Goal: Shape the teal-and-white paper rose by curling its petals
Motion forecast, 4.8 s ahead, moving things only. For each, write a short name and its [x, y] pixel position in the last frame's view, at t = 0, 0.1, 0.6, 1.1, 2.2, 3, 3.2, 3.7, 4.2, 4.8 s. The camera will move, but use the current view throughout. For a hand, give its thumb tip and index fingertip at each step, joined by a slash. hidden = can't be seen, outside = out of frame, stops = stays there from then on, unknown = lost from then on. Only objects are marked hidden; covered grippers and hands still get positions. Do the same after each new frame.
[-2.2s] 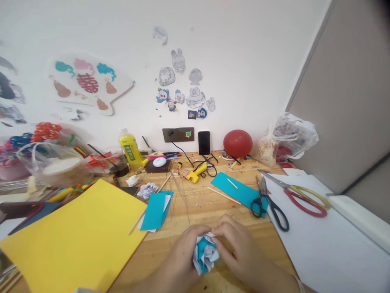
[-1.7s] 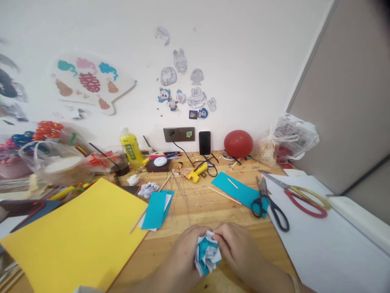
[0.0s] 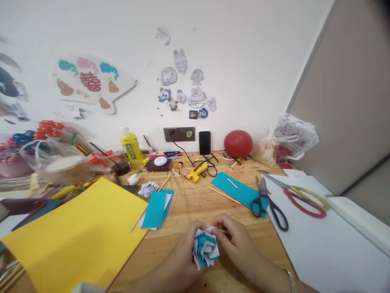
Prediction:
teal-and-white paper rose: [206, 248] [206, 249] [205, 249] [205, 250] [205, 251] [205, 251] [206, 251] [206, 252] [206, 253] [200, 240]
left hand: [208, 261]/[207, 236] [209, 261]/[207, 238] [208, 259]/[208, 238] [208, 260]/[208, 239] [206, 260]/[208, 238] [207, 260]/[209, 239] [207, 261]/[209, 239] [207, 262]/[210, 239] [208, 260]/[209, 243] [211, 252]/[202, 227]
right hand: [212, 228]/[212, 234] [212, 228]/[212, 234] [212, 229]/[212, 238] [212, 231]/[213, 242] [212, 230]/[214, 239] [212, 233]/[214, 240] [213, 233]/[214, 235] [212, 234]/[213, 241] [212, 235]/[214, 238] [212, 232]/[214, 234]

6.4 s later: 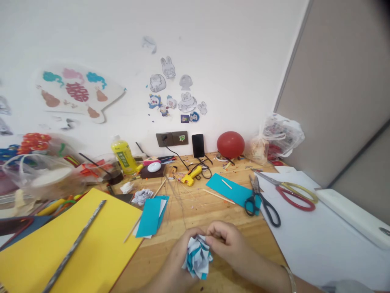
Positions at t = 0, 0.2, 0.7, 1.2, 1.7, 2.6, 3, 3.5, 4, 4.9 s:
teal-and-white paper rose: [198, 256] [198, 255] [202, 243] [196, 242] [195, 243] [192, 245] [190, 249] [193, 252] [190, 248] [199, 226]
short wooden curling stick: hidden [216, 233] [221, 234] [212, 245] [213, 252] [219, 278] [205, 270] [216, 257] [212, 262] [217, 239]
left hand: [199, 262]/[203, 238] [197, 260]/[199, 229] [207, 271]/[200, 225] [193, 252]/[198, 229] [189, 247]/[197, 231] [189, 249]/[193, 234] [190, 250]/[189, 236] [198, 255]/[195, 237] [199, 245]/[193, 234] [205, 245]/[193, 211]
right hand: [203, 240]/[211, 245] [206, 241]/[206, 242] [213, 231]/[210, 238] [203, 243]/[207, 255] [203, 252]/[203, 261] [207, 269]/[206, 272] [211, 265]/[196, 244] [220, 254]/[206, 229] [214, 262]/[198, 239] [205, 222]/[199, 215]

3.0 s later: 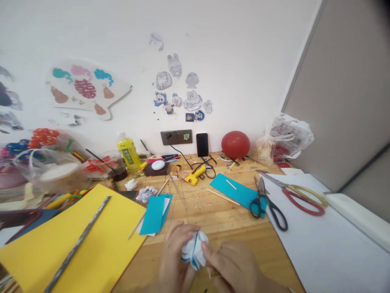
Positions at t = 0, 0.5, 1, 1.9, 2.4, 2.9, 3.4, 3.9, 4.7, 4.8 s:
teal-and-white paper rose: [195, 250] [198, 253] [194, 249] [203, 226] [200, 231] [200, 240] [199, 245] stops
short wooden curling stick: [211, 272] [223, 260] [218, 265] [222, 241] [224, 231] [220, 239] [213, 243] stops
left hand: [194, 251]/[194, 237] [203, 256]/[200, 238] [203, 246]/[197, 234] [209, 246]/[197, 211] [203, 239]/[203, 223] [206, 251]/[205, 224] [203, 251]/[207, 230] [200, 249]/[208, 234] stops
right hand: [216, 267]/[202, 245] [226, 256]/[212, 230] [219, 264]/[204, 240] [210, 222]/[203, 215] [212, 231]/[208, 226] [212, 241]/[208, 238] [210, 246]/[204, 245] [211, 247]/[204, 247] [212, 246]/[204, 251] [213, 246]/[203, 251]

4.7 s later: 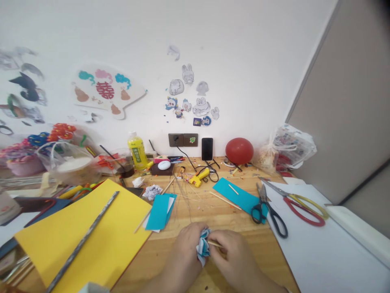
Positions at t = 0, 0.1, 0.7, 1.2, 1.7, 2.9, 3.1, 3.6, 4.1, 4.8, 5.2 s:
short wooden curling stick: [215, 244] [215, 244] [214, 251] [218, 244] [224, 240] [226, 244] [224, 245] [221, 245] [222, 244] [226, 244] [231, 234]
left hand: [203, 247]/[210, 233] [202, 247]/[209, 234] [202, 247]/[209, 233] [202, 246]/[207, 231] [206, 247]/[209, 231] [200, 244]/[204, 231] [200, 242]/[205, 232] [200, 238]/[207, 231] [201, 241]/[205, 231] [202, 250]/[208, 236] [207, 259]/[210, 234]
right hand: [214, 246]/[206, 250] [215, 246]/[205, 249] [214, 245]/[211, 253] [210, 245]/[203, 252] [213, 241]/[206, 239] [215, 243]/[211, 247] [214, 245]/[209, 247] [213, 245]/[204, 247] [209, 244]/[206, 247] [213, 245]/[214, 247] [216, 236]/[217, 239]

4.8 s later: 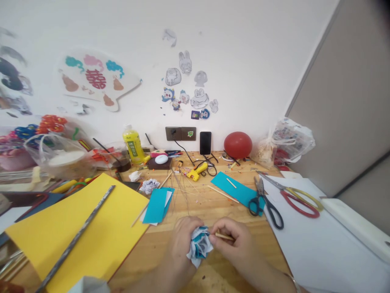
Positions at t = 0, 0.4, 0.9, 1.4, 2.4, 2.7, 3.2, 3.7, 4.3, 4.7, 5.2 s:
teal-and-white paper rose: [200, 245] [200, 242] [205, 252] [207, 254] [198, 231] [195, 228] [191, 221] [187, 214] [196, 225] [197, 228] [198, 230]
short wooden curling stick: [223, 236] [229, 226] [223, 234] [222, 236] [224, 223] [218, 226] [219, 219] [212, 221] hidden hidden hidden
left hand: [199, 242]/[205, 228] [205, 251]/[207, 227] [206, 265]/[216, 237] [205, 268]/[216, 240] [207, 241]/[204, 220] [206, 235]/[200, 220] [205, 233]/[196, 211] [197, 220]/[191, 212] [198, 224]/[202, 215] [200, 226]/[204, 218] [200, 229]/[205, 219]
right hand: [210, 237]/[212, 239] [213, 229]/[214, 231] [211, 236]/[210, 242] [213, 236]/[212, 244] [222, 224]/[218, 227] [214, 228]/[212, 233] [217, 221]/[213, 221] [216, 215]/[212, 217] [206, 223]/[200, 227] [206, 227]/[202, 230] [204, 229]/[204, 233]

